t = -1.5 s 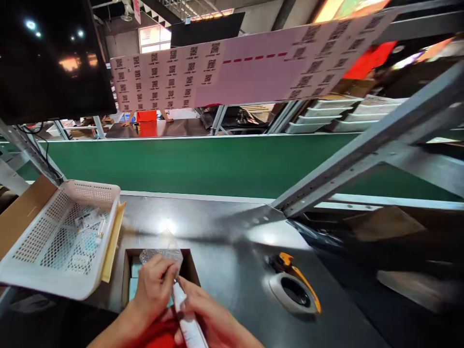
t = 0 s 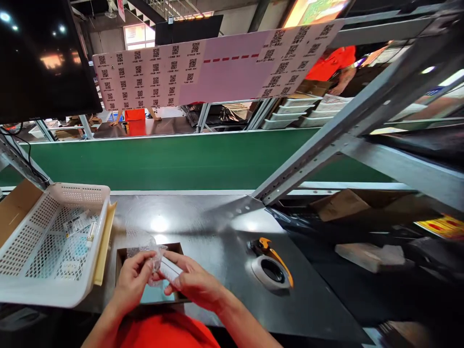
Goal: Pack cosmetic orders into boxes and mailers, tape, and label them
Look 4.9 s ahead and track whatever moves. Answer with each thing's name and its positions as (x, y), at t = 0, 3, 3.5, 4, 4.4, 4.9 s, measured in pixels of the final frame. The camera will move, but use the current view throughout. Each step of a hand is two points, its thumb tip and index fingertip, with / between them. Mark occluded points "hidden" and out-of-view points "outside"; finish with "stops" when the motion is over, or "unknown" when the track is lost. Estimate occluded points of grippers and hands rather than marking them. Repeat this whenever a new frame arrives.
brown cardboard box with white lettering: (150, 275) (150, 275) (150, 275) (150, 275) (152, 272) (160, 271)
clear bubble wrap sleeve: (145, 252) hidden hidden (167, 261) (167, 263) (176, 263)
white shipping label: (78, 223) (78, 223) (73, 221) (87, 216) (81, 224) (81, 224)
left hand: (154, 260)/(159, 257) (160, 294)/(165, 294) (95, 228)/(97, 232) (85, 222)/(84, 229) (138, 269)/(132, 252) (134, 267)/(125, 250)
right hand: (171, 285)/(153, 260) (168, 260)/(165, 263) (167, 263)/(156, 249) (173, 260)/(166, 244) (166, 262)/(165, 262) (186, 278)/(187, 264)

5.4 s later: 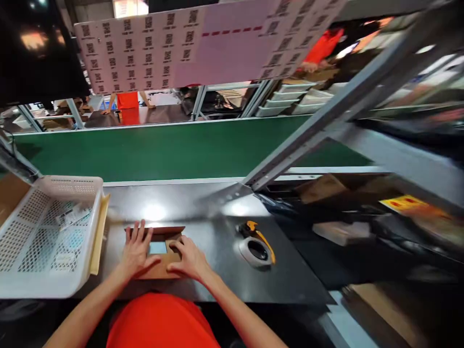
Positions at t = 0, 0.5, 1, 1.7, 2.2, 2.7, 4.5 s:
brown cardboard box with white lettering: (156, 253) (161, 255) (184, 254) (174, 257) (172, 261) (174, 260) (177, 254)
yellow tape dispenser with tape roll: (256, 246) (254, 245) (228, 243) (191, 255) (194, 256) (203, 261) (229, 278)
left hand: (159, 256)/(150, 231) (145, 261)/(153, 251) (159, 246)/(167, 245) (168, 236)/(173, 243) (167, 237)/(172, 246) (157, 231)/(161, 236) (159, 221)/(153, 237)
right hand: (168, 263)/(170, 252) (267, 239)/(269, 236) (232, 250)/(228, 227) (205, 265)/(187, 251) (206, 267)/(189, 250) (209, 273)/(193, 253) (256, 300)/(226, 274)

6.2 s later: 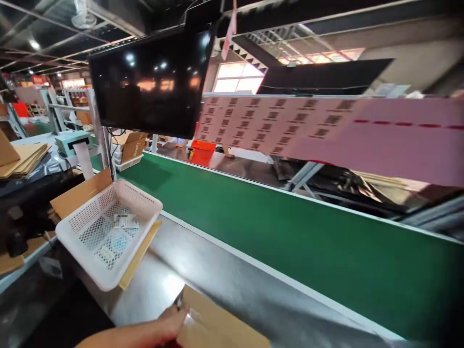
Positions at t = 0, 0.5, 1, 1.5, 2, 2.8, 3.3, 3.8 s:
brown cardboard box with white lettering: hidden (232, 324) (229, 342) (240, 345) stops
white shipping label: (126, 221) (126, 221) (129, 220) (203, 314) outside outside outside outside

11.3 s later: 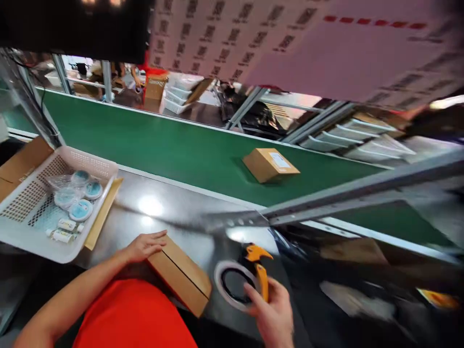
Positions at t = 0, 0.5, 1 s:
left hand: (162, 249)/(169, 247) (164, 250)/(168, 248) (173, 249)/(174, 259)

